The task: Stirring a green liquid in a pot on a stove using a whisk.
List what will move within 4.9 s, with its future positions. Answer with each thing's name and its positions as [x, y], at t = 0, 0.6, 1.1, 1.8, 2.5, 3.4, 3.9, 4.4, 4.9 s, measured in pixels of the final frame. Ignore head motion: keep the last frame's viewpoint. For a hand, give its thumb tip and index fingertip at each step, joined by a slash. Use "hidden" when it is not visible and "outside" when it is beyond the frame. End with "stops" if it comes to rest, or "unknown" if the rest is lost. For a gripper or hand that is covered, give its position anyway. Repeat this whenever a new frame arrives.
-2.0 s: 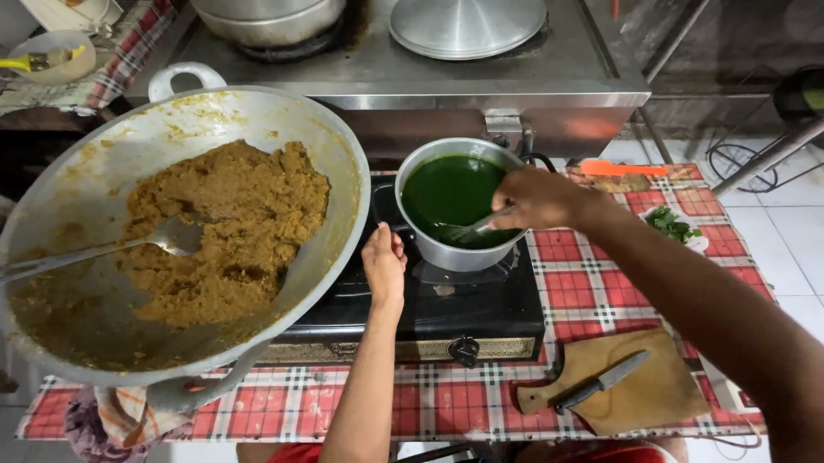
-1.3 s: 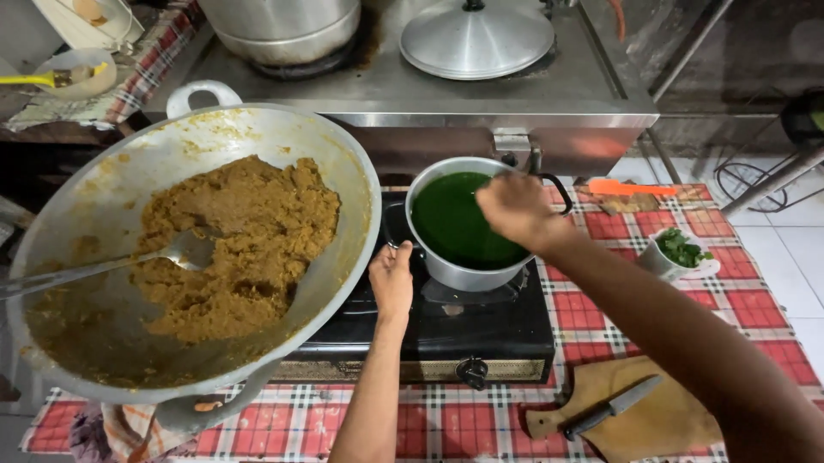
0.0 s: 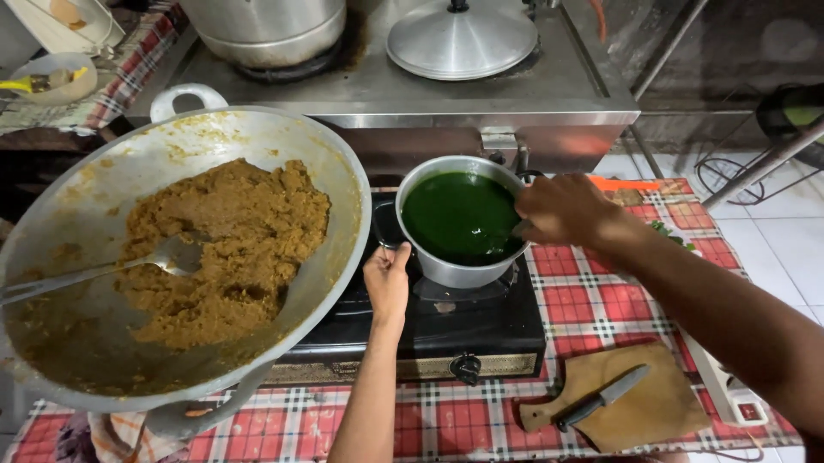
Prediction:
metal whisk: [519, 230] [449, 196] [457, 242] [508, 216] [450, 207] [511, 209] [439, 214] [454, 224] [491, 250]
left hand: [405, 245]/[400, 265] [400, 254]/[390, 268] [393, 246]/[388, 266] [393, 244]/[393, 263] [395, 243]/[394, 261] [385, 239]/[393, 252] [392, 248]/[395, 255] [476, 252]/[455, 217] [426, 263]/[419, 270]
right hand: [526, 232]/[537, 228] [466, 223]/[463, 211] [471, 256]/[478, 250] [524, 214]/[525, 217] [467, 221]/[469, 214] [510, 198]/[528, 195] [449, 231]/[449, 226] [457, 224]/[470, 219] [494, 247]/[505, 238]

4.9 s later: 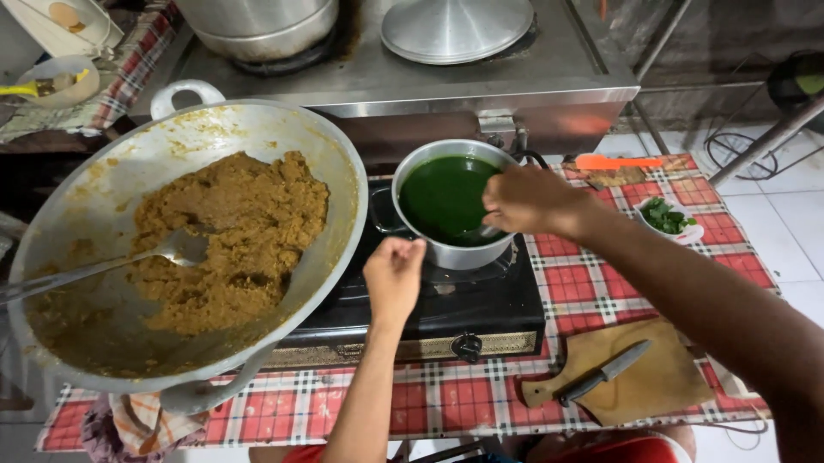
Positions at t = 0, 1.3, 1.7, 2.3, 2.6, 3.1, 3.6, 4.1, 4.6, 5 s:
metal whisk: [485, 230] [446, 214] [477, 231] [480, 186] [450, 192] [465, 228] [500, 204] [456, 188] [459, 228] [491, 228]
left hand: [422, 246]/[415, 253] [386, 231]/[397, 242] [385, 232]/[395, 251] [386, 232]/[395, 255] [386, 233]/[395, 253] [387, 239]/[399, 255] [393, 244]/[403, 252] [398, 245]/[408, 254] [396, 239]/[400, 245] [391, 233]/[395, 246]
right hand: [488, 228]/[499, 218] [461, 228]/[474, 220] [500, 233]/[518, 230] [503, 199]/[513, 201] [469, 208]/[480, 206] [472, 233]/[496, 233] [523, 208]/[532, 202] [475, 208]/[480, 205] [478, 243]/[492, 237] [514, 231]/[531, 232]

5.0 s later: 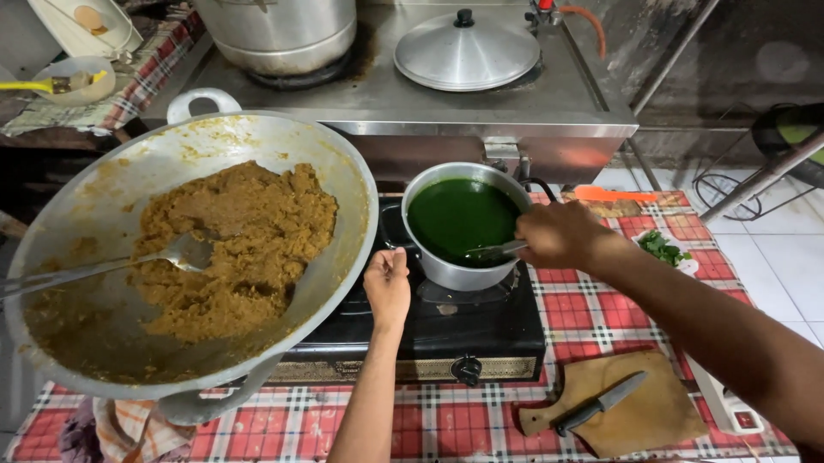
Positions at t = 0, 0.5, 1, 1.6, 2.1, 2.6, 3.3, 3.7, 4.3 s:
metal whisk: [498, 250] [485, 210] [455, 230] [501, 240] [471, 205] [457, 230] [505, 230] [480, 204] [461, 245]
right hand: [520, 253]/[537, 255] [510, 225]/[516, 230] [472, 247]/[484, 244] [521, 244]/[532, 235] [499, 222]/[503, 225] [473, 240]/[482, 240] [527, 229]/[535, 234] [504, 218]/[512, 222] [481, 261]/[495, 257]

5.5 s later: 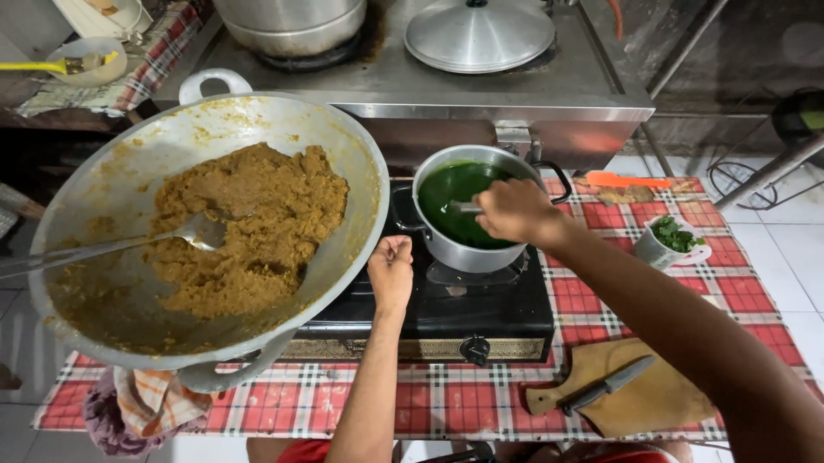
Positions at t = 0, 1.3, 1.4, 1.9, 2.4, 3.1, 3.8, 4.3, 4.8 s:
metal whisk: [465, 207] [473, 196] [465, 200] [488, 231] [509, 203] [471, 212] [515, 210] [472, 196] [483, 231]
right hand: [482, 226]/[495, 221] [491, 216]/[500, 214] [483, 219]/[494, 215] [507, 234]/[517, 233] [531, 207]/[538, 207] [483, 230]/[495, 221] [537, 216]/[546, 208] [489, 216]/[496, 216] [510, 242]/[522, 241]

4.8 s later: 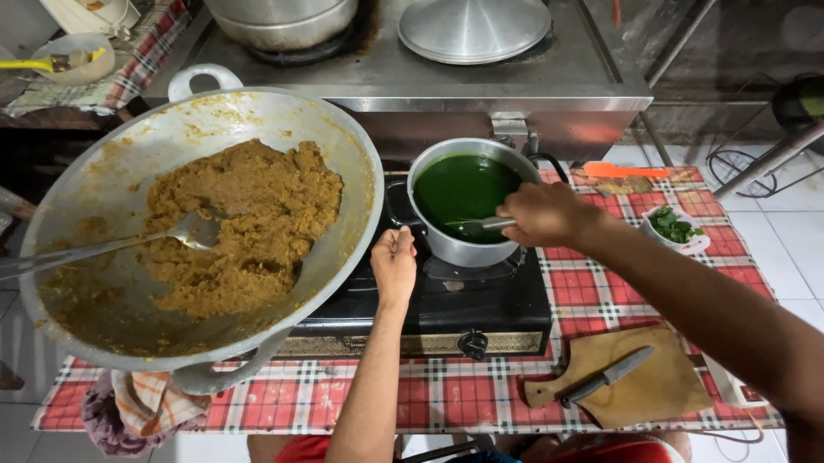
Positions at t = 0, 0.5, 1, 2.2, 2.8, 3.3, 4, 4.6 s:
metal whisk: [480, 225] [500, 193] [460, 194] [492, 186] [463, 196] [487, 228] [506, 189] [469, 210]
right hand: [508, 236]/[520, 234] [528, 200]/[531, 205] [479, 214]/[493, 211] [515, 200]/[521, 201] [481, 214]/[491, 205] [502, 237]/[520, 241] [526, 193]/[535, 186] [483, 224]/[483, 216]

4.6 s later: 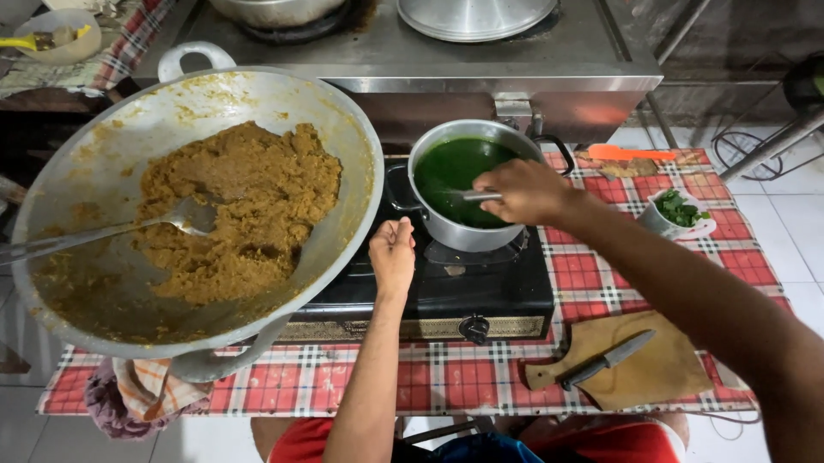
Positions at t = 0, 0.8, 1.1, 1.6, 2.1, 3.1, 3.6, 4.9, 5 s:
metal whisk: [471, 195] [519, 182] [504, 192] [477, 210] [525, 189] [494, 210] [498, 170] [507, 174] [496, 171]
right hand: [486, 210]/[486, 202] [526, 165]/[533, 155] [485, 189]/[488, 192] [496, 209]/[512, 209] [525, 171]/[528, 156] [517, 202]/[522, 201] [520, 164]/[528, 170] [522, 175]/[525, 166] [509, 173]/[512, 164]

